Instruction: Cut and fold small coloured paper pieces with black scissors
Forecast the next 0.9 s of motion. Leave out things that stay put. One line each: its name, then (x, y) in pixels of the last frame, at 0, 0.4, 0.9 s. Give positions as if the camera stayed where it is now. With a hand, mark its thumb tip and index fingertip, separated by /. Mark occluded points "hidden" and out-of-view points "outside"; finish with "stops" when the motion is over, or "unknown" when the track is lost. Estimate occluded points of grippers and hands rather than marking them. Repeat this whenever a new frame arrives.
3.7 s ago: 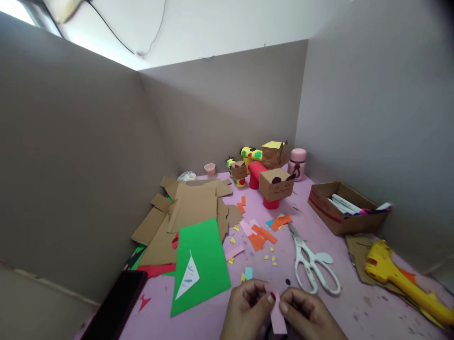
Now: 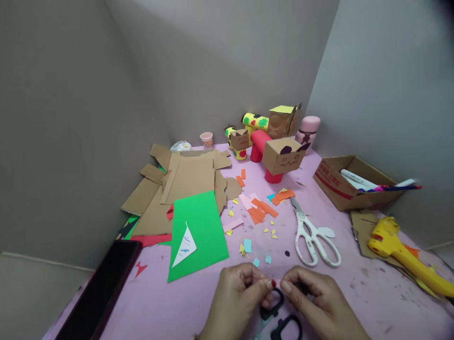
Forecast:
pink paper strip: (277, 284) (276, 277) (272, 277)
left hand: (274, 281)/(269, 294) (277, 277)/(269, 283) (275, 274)/(271, 291)

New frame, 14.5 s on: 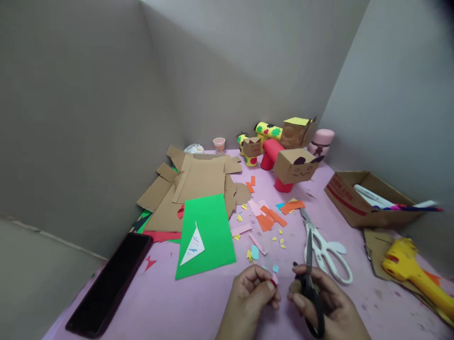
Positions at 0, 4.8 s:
small pink paper piece: (275, 279) (274, 146)
left hand: (277, 281)/(273, 289) (264, 148)/(261, 146)

